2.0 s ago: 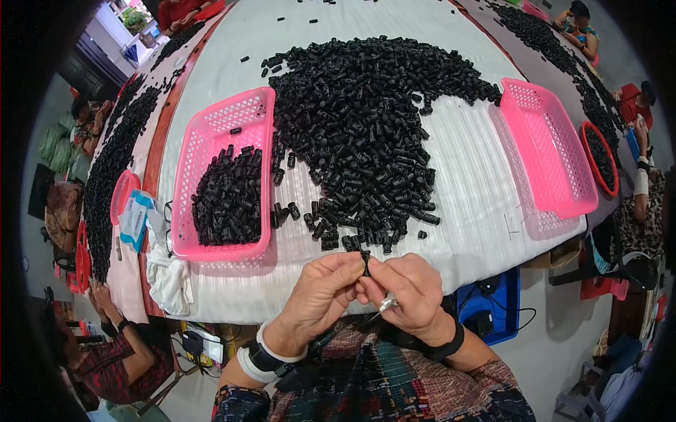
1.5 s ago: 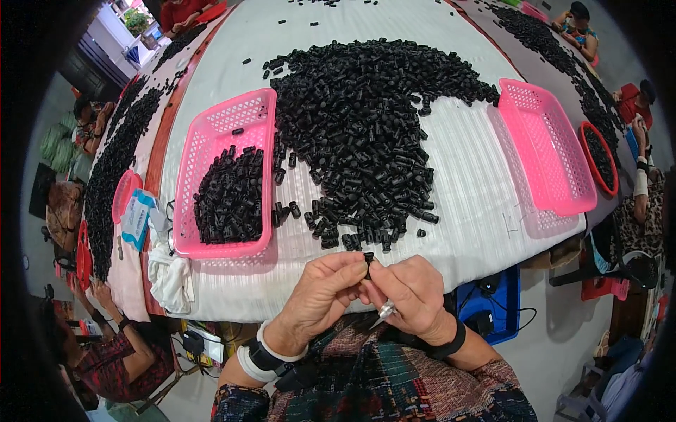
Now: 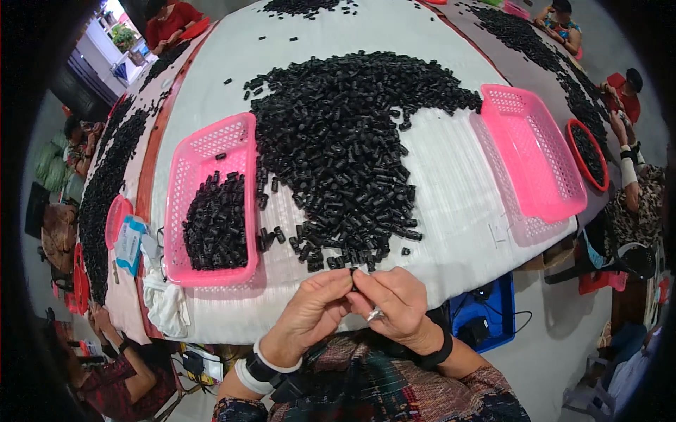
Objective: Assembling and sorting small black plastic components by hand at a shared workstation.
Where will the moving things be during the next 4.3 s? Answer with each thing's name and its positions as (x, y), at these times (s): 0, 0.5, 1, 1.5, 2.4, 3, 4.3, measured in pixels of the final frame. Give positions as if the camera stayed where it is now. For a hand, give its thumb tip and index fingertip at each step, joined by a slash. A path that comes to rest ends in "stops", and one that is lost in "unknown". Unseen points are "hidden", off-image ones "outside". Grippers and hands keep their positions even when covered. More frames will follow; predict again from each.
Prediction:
small trimming knife with wrapped handle: (375, 314) (379, 315) (375, 329) (359, 292) (383, 281) (362, 324) (361, 265)
small black plastic component: (354, 277) (355, 278) (353, 285) (354, 302) (342, 286) (346, 284) hidden
left hand: (344, 277)/(358, 275) (342, 277)/(357, 275) (340, 285)/(351, 281) (340, 297)/(355, 296) (331, 283)/(345, 282) (334, 285)/(348, 292) (322, 280)/(328, 279)
right hand: (355, 291)/(359, 272) (354, 295)/(363, 281) (354, 305)/(359, 296) (363, 291)/(361, 295) (362, 291)/(366, 276) (348, 305)/(346, 291) (364, 271)/(370, 259)

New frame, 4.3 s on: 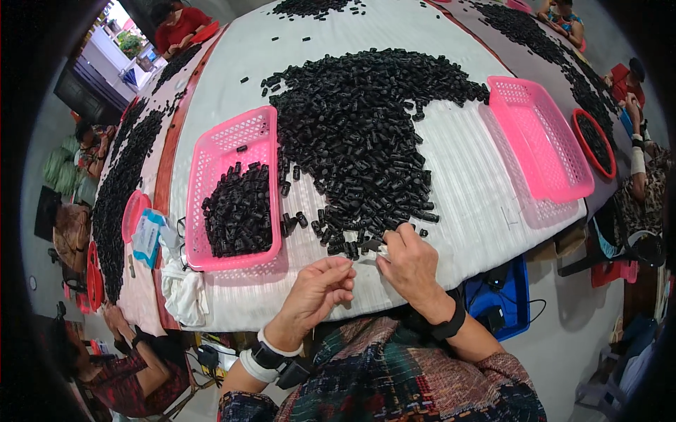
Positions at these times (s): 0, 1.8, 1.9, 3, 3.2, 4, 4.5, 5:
small trimming knife with wrapped handle: (381, 250) (404, 282) (404, 282) (393, 312) (397, 302) (373, 275) (380, 272) (375, 277)
small black plastic component: hidden (374, 268) (374, 268) (373, 272) (368, 276) (369, 281) stops
left hand: (344, 265)/(349, 263) (362, 264)/(381, 266) (361, 263)/(381, 266) (361, 272)/(376, 270) (359, 271)/(370, 272) (359, 275)/(371, 277) (359, 275)/(370, 278) (362, 280)/(372, 282)
right hand: (384, 257)/(390, 244) (370, 286)/(375, 252) (371, 286)/(376, 253) (374, 290)/(379, 276) (375, 301)/(378, 289) (377, 276)/(379, 280) stops

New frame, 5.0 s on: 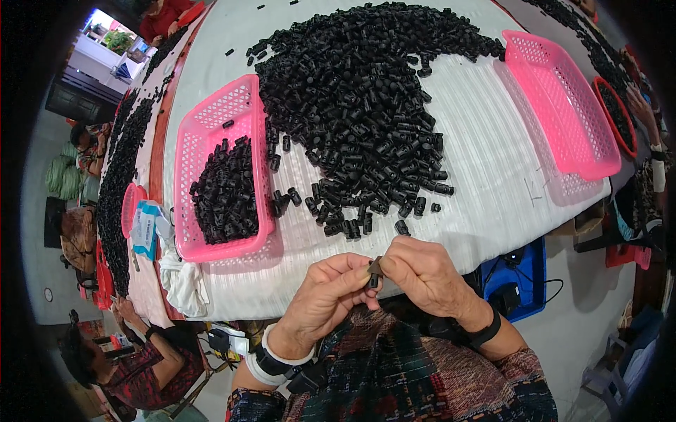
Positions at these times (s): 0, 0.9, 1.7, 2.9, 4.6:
small trimming knife with wrapped handle: (378, 265) (395, 299) (391, 294) (448, 183) (399, 165)
small black plastic component: (374, 275) (374, 252) hidden hidden hidden
left hand: (362, 270)/(375, 270) (363, 255)/(382, 257) (197, 218)/(205, 210) (373, 240)/(382, 229) (362, 178)/(363, 164)
right hand: (385, 264)/(385, 269) (379, 277)/(374, 261) (389, 280)/(392, 277) (451, 191)/(446, 165) (406, 180)/(385, 147)

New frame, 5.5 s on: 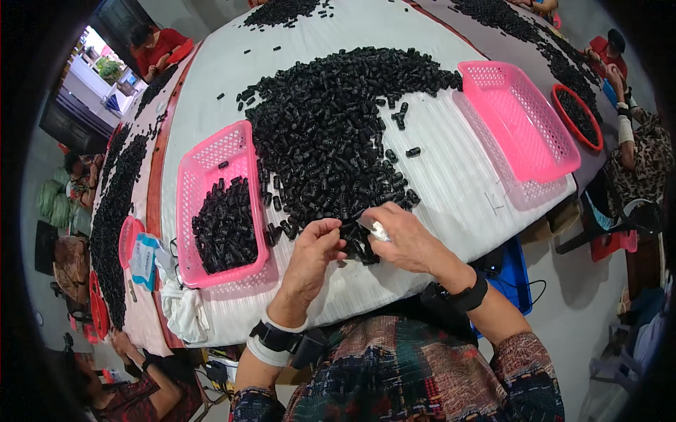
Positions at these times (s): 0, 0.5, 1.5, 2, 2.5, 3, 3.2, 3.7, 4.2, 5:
small trimming knife with wrapped handle: (377, 230) (369, 269) (373, 302) (384, 282) (377, 302) (371, 287) (375, 280) (384, 275) (381, 292) (361, 272)
small black plastic component: hidden hidden hidden (361, 272) (353, 266) (344, 256) (351, 265) (353, 264) (352, 266) (354, 280)
left hand: (336, 230)/(337, 224) (330, 267)/(338, 267) (352, 268)/(363, 267) (351, 271)/(363, 266) (344, 267)/(358, 261) (340, 260)/(347, 256) (342, 263)/(350, 261) (344, 266)/(362, 267) (341, 266)/(352, 259) (342, 280)/(354, 275)
right hand: (375, 238)/(369, 219) (380, 265)/(381, 261) (376, 281)/(360, 267) (364, 286)/(359, 252) (358, 279)/(354, 260) (356, 276)/(352, 253) (354, 280)/(351, 252) (355, 278)/(350, 249) (354, 280)/(354, 257) (363, 270)/(367, 275)

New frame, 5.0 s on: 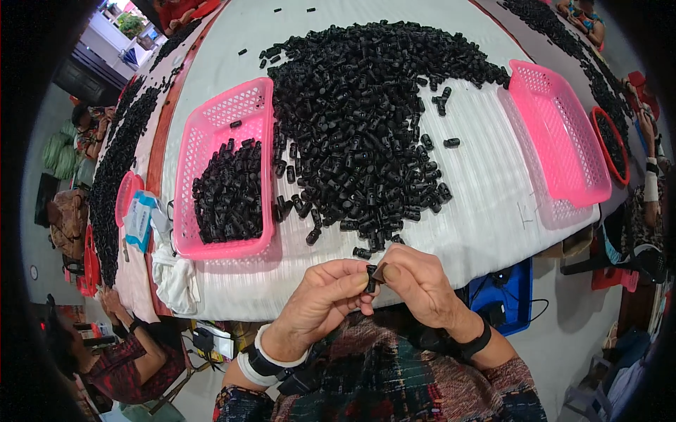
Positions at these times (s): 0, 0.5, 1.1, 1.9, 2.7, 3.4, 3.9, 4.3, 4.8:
small trimming knife with wrapped handle: (380, 271) (374, 272) (382, 300) (401, 257) (395, 293) (391, 299) (409, 288) (402, 290) (392, 304)
small black plastic component: (371, 279) (369, 281) (367, 267) (221, 219) hidden hidden hidden hidden hidden
small black plastic component: (397, 239) (397, 239) (397, 239) hidden (379, 266) (377, 266) (378, 265) (376, 265) (372, 264)
left hand: (358, 277)/(370, 272) (359, 278)/(371, 276) (357, 262)/(372, 264) (205, 217)/(211, 217) (363, 265)/(376, 259) (363, 260)/(377, 261) (362, 264)/(376, 258) (360, 263)/(377, 269) (358, 260)/(376, 266)
right hand: (384, 270)/(385, 274) (379, 271)/(381, 274) (368, 281)/(374, 256) (405, 261)/(413, 257) (378, 275)/(386, 256) (379, 276)/(387, 265) (374, 284)/(388, 273) (370, 282)/(382, 262) (373, 278)/(376, 259)

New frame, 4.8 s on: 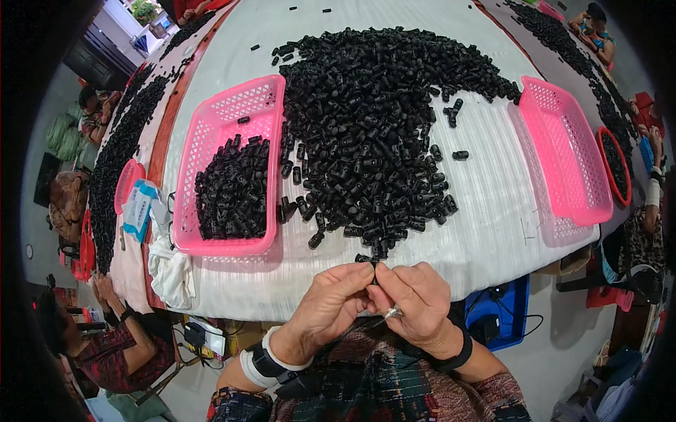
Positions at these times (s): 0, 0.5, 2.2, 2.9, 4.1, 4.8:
small trimming knife with wrapped handle: (393, 313) (392, 314) (382, 277) (381, 275) (383, 271) (376, 273)
right hand: (375, 286)/(381, 267) (375, 287)/(380, 273) (386, 275)/(384, 279) (385, 274)/(386, 279) (388, 272)/(383, 279) (380, 273)/(382, 277)

